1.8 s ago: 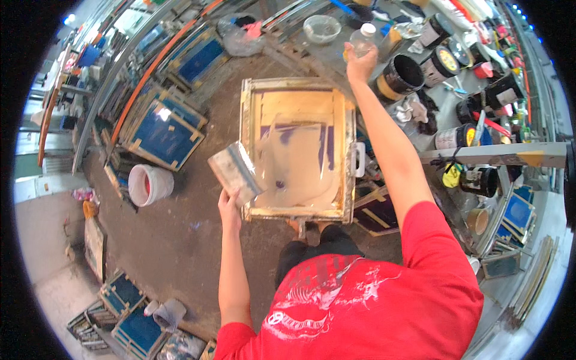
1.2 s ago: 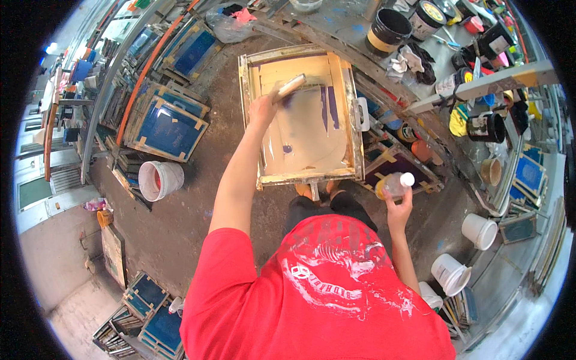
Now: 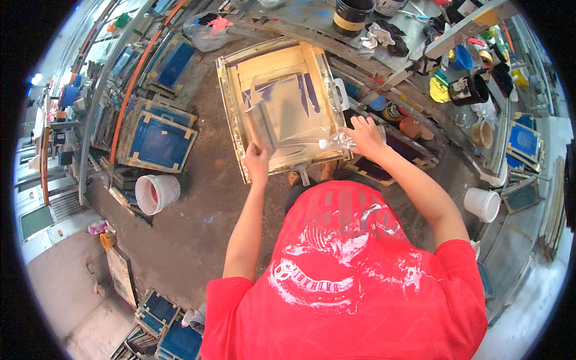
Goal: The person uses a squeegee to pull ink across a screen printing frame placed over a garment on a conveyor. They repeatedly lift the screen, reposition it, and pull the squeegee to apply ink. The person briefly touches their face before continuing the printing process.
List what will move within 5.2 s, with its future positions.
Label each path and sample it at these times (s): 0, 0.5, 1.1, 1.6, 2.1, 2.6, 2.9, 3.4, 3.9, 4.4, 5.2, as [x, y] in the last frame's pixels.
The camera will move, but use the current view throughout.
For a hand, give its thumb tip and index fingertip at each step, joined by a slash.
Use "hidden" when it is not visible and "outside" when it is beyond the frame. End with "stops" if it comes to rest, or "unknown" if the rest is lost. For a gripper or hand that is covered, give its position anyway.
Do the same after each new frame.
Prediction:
wooden screen printing frame: [283, 106] [283, 106] [283, 106] [283, 106] [283, 106] [283, 106] [283, 106] [283, 106] [283, 106] [287, 104] [138, 81]
wooden-handled squeegee: [261, 128] [243, 140] [307, 115] [252, 139] [256, 121] [285, 124] [313, 120] [264, 140] [275, 136] [250, 136] [111, 125]
clear plastic bottle with white cap: [349, 139] [332, 141] [374, 130] [365, 138] [338, 141] [374, 131] [448, 114] [453, 81] stops
left hand: [268, 145]/[263, 143] [247, 155]/[242, 153] [314, 128]/[308, 132] [263, 149]/[258, 152] [264, 136]/[259, 135] [291, 137]/[285, 141] [316, 134]/[310, 138] [271, 151]/[267, 155] [278, 151]/[276, 154] [237, 141]/[244, 146] [100, 131]/[111, 129]
right hand: [353, 150]/[346, 130] [341, 141]/[338, 133] [370, 146]/[377, 121] [366, 153]/[365, 127] [345, 148]/[342, 136] [367, 146]/[374, 123] [427, 118]/[440, 115] [440, 84]/[455, 87] [357, 117]/[362, 111] [344, 87]/[344, 84] [190, 47]/[207, 32]

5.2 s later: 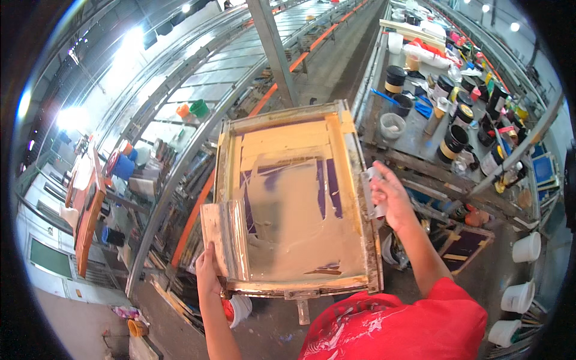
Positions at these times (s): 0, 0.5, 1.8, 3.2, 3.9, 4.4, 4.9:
wooden screen printing frame: [295, 200] [296, 94] [336, 24] [345, 4] [365, 2] [368, 1] outside
wooden-handled squeegee: [224, 239] [237, 119] [312, 33] [323, 10] [353, 5] [354, 2] [368, 0]
left hand: [208, 242]/[219, 243] [222, 116]/[232, 122] [303, 30]/[306, 37] [319, 9]/[321, 11] [349, 3]/[350, 6] [352, 1]/[353, 4] outside/[367, 2]
right hand: [375, 179]/[375, 163] [381, 91]/[377, 93] [382, 31]/[379, 35] [365, 5]/[365, 6] [382, 5]/[381, 6] [383, 2]/[382, 3] [393, 1]/[392, 2]

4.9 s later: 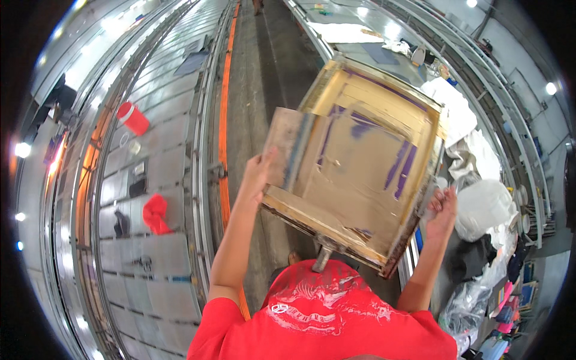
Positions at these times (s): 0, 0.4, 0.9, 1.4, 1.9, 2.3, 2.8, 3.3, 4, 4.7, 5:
wooden screen printing frame: [362, 164] [371, 88] [344, 48] [350, 36] [332, 12] [308, 9] [292, 11] [289, 13] [288, 12] [298, 19] [308, 34]
wooden-handled squeegee: [288, 148] [332, 78] [318, 40] [330, 20] [314, 8] [284, 5] [267, 4] [265, 5] [266, 5] [281, 9] [295, 28]
left hand: [275, 146]/[279, 154] [314, 73]/[316, 86] [306, 35]/[308, 46] [325, 16]/[323, 26] [309, 4]/[311, 10] [281, 1]/[281, 6] [265, 1]/[263, 6] [265, 3]/[261, 6] [265, 3]/[262, 7] [278, 5]/[278, 8] [293, 24]/[294, 29]
right hand: [455, 187]/[448, 193] [449, 122]/[442, 127] [409, 62]/[408, 67] [400, 54]/[401, 63] [366, 20]/[366, 25] [319, 4]/[318, 7] [306, 2]/[306, 5] [302, 6]/[301, 9] [296, 7]/[303, 8] [304, 17]/[311, 21] [325, 41]/[328, 43]

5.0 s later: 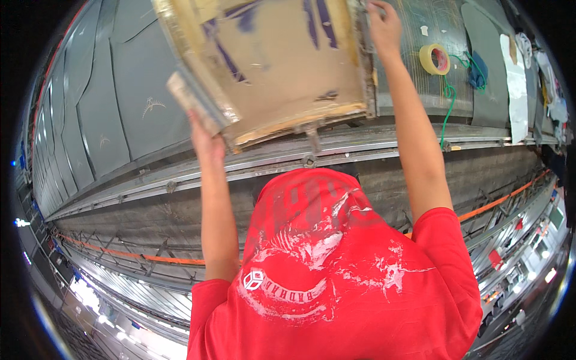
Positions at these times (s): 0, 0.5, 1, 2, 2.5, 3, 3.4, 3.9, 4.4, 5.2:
wooden screen printing frame: [275, 49] [289, 60] [294, 52] [293, 53] [295, 58] [293, 59] [292, 61] [289, 66] [291, 61] [290, 61]
wooden-handled squeegee: [200, 102] [218, 102] [225, 89] [331, 98] [258, 100] [336, 88] [232, 102] [311, 132] [300, 134] [211, 133]
left hand: [187, 112]/[197, 106] [206, 118]/[213, 109] [236, 109]/[223, 109] [309, 119]/[323, 99] [262, 127]/[255, 116] [335, 105]/[330, 98] [247, 122]/[240, 116] [296, 153]/[308, 134] [281, 156]/[284, 141] [223, 150]/[212, 142]
right hand: [367, 6]/[369, 3] [379, 36]/[378, 33] [367, 35]/[368, 30] stops

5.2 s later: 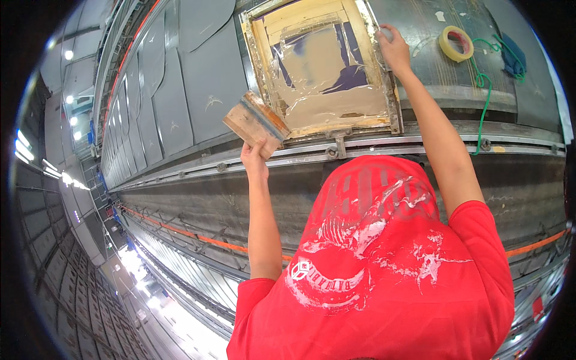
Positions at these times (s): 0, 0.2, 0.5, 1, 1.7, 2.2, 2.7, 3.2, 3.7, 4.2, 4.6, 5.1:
wooden-handled squeegee: [256, 124] [266, 124] [266, 94] [289, 93] [269, 75] [291, 32] [337, 53] [340, 90] [309, 111] [330, 75] [298, 97] [337, 86]
left hand: [263, 138]/[257, 132] [273, 137]/[267, 130] [273, 111]/[268, 106] [292, 107]/[286, 104] [279, 89]/[272, 89] [287, 49]/[284, 42] [318, 49]/[335, 45] [324, 107]/[331, 91] [291, 121]/[297, 109] [340, 95]/[334, 92] [302, 110]/[300, 108] [327, 106]/[326, 93]

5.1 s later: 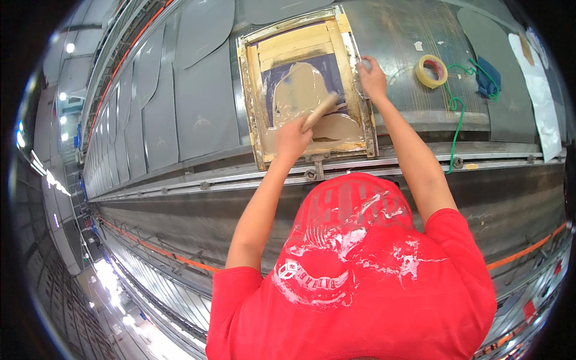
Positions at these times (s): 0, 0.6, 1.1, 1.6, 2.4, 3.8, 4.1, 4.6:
wooden screen printing frame: [306, 88] [306, 89] [302, 94] [303, 91] [303, 91] [305, 92] [259, 100] [234, 108]
wooden-handled squeegee: [320, 112] [284, 127] [307, 130] [308, 91] [313, 118] [320, 142] [272, 143] [247, 140]
left hand: [308, 131]/[308, 119] [272, 144]/[272, 131] [289, 125]/[295, 118] [289, 98]/[296, 89] [292, 123]/[299, 113] [304, 153]/[312, 136] [257, 159]/[261, 141] [237, 155]/[240, 142]
right hand: [360, 64]/[363, 59] [369, 60]/[367, 59] [355, 64]/[360, 54] [334, 91]/[327, 83] [341, 121]/[330, 107] [367, 60]/[368, 59] [314, 61]/[316, 60] [278, 81]/[282, 79]

